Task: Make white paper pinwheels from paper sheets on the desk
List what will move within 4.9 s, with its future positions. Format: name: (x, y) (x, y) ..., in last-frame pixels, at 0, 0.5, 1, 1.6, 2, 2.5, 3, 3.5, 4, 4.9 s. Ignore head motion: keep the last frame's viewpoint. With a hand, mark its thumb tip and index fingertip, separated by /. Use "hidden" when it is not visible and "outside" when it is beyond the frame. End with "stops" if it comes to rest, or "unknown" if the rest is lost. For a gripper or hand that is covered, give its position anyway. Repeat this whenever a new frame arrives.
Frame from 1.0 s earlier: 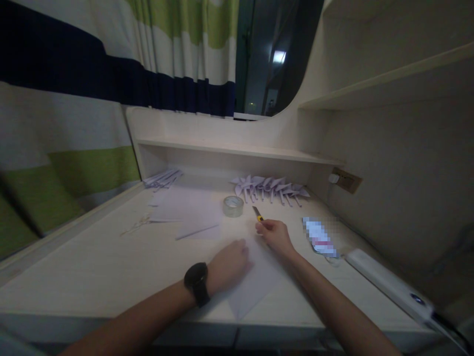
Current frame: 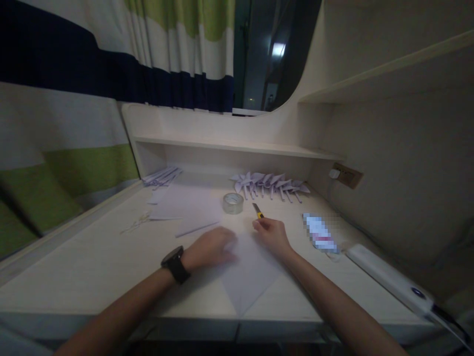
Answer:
square white paper for pinwheel: (244, 271) (242, 263) (230, 233) (228, 235) (237, 243) (245, 240) (242, 240) (239, 240) (238, 245) (238, 247)
left hand: (238, 260)/(239, 246) (233, 256)/(238, 228) (219, 229)/(221, 226) (221, 245)/(221, 237) (234, 272)/(244, 252) (250, 267)/(259, 241) (240, 240)/(241, 235) (237, 230)/(236, 225) (240, 234)/(238, 229) (239, 235)/(239, 235)
right hand: (255, 223)/(253, 225) (256, 222)/(253, 224) (252, 227)/(250, 225) (251, 231)/(251, 231) (254, 233)/(253, 232) (259, 229)/(258, 225) (258, 228)/(256, 225) (253, 227)/(246, 223) (248, 235)/(241, 231) (246, 241)/(243, 241)

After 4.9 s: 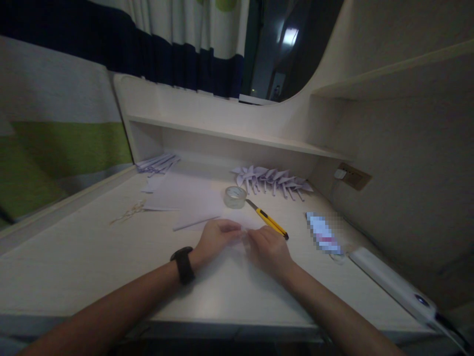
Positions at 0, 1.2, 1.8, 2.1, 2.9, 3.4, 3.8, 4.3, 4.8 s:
square white paper for pinwheel: (241, 245) (241, 249) (242, 251) (242, 251) (241, 252) (236, 246) (237, 249) (239, 254) (236, 256)
left hand: (243, 233)/(243, 232) (239, 234)/(243, 236) (243, 238)/(243, 241) (244, 239)/(245, 243) (245, 241)/(248, 246) (242, 230)/(255, 218) (244, 231)/(250, 228) (239, 238)/(241, 243) (236, 242)/(241, 238)
right hand: (251, 239)/(247, 239) (243, 244)/(245, 238) (246, 243)/(249, 242) (245, 242)/(250, 243) (246, 245)/(246, 237) (248, 260)/(248, 256) (251, 265)/(250, 254) (259, 259)/(256, 248) (251, 255)/(246, 247)

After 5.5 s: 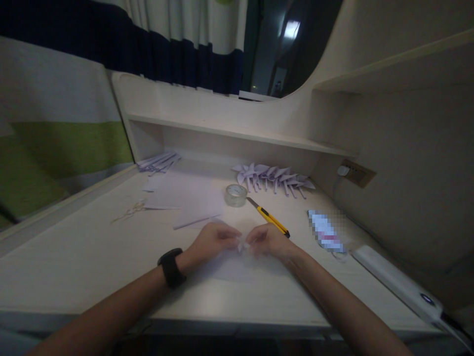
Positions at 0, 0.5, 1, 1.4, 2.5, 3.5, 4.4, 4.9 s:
left hand: (239, 243)/(242, 240) (239, 242)/(241, 238) (240, 243)/(241, 240) (241, 243)/(242, 241) (241, 242)/(241, 239) (240, 241)/(240, 239) (239, 245)/(232, 235) (239, 245)/(232, 236)

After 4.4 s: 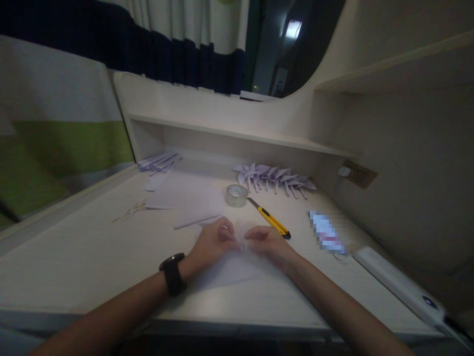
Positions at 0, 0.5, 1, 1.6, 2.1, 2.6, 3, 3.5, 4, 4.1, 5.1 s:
square white paper for pinwheel: (234, 259) (234, 259) (234, 259) (236, 256) (237, 255) (237, 254) (238, 253) (238, 253) (235, 247) (235, 253) (223, 250)
left hand: (239, 245)/(232, 236) (239, 246)/(233, 237) (240, 247)/(233, 237) (240, 243)/(232, 234) (240, 243)/(232, 232) (240, 243)/(232, 233) (239, 243)/(232, 234) (242, 247)/(235, 223) (241, 242)/(235, 219) (239, 248)/(235, 228) (223, 228)/(230, 217)
right hand: (247, 245)/(245, 238) (246, 248)/(245, 241) (246, 249)/(245, 242) (246, 246)/(245, 240) (246, 246)/(244, 241) (246, 247)/(244, 242) (246, 247)/(244, 242) (244, 246)/(247, 238) (247, 236)/(251, 225) (247, 239)/(247, 227) (244, 257)/(233, 252)

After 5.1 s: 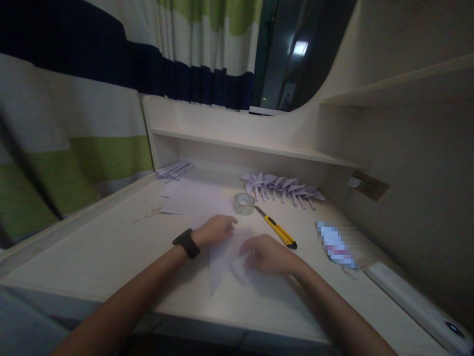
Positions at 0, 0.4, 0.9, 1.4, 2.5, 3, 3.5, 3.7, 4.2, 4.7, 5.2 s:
square white paper for pinwheel: (230, 256) (230, 255) (230, 255) (230, 252) (239, 242) (240, 240) (240, 239) (241, 237) stops
left hand: (230, 235)/(237, 224) (234, 230)/(237, 229) (232, 228)/(232, 229) (235, 231)/(234, 232) (239, 238)/(240, 226) stops
right hand: (250, 263)/(239, 258) (248, 270)/(242, 259) (243, 261)/(245, 257) (244, 254)/(246, 252) (243, 253)/(242, 246) (243, 251)/(243, 243) (243, 249)/(244, 242) (243, 247)/(250, 235) (242, 247)/(248, 235) stops

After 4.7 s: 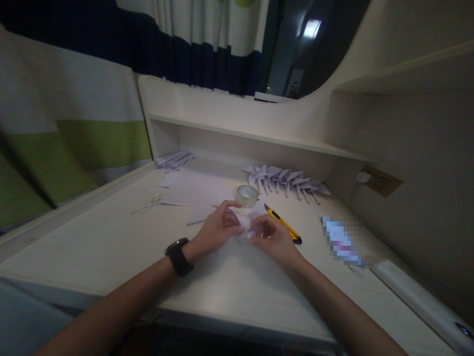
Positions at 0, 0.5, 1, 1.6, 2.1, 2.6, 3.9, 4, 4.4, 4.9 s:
square white paper for pinwheel: (245, 227) (245, 228) (247, 228) (246, 230) (247, 236) (243, 236) (240, 237) (240, 238) (241, 242) (241, 236)
left hand: (244, 231)/(241, 209) (245, 233)/(240, 216) (247, 235)/(244, 216) (248, 237)/(246, 214) (254, 244)/(247, 224) (255, 243)/(249, 232) (247, 216)/(251, 215) (246, 219)/(250, 219) (236, 225)/(243, 226) (241, 230)/(243, 230)
right hand: (246, 240)/(251, 229) (245, 240)/(249, 230) (247, 235)/(253, 224) (248, 233)/(251, 225) (248, 247)/(247, 232) (248, 245)/(249, 237) (246, 244)/(249, 240) (246, 244)/(248, 238) (246, 245)/(243, 238) (251, 242)/(243, 238)

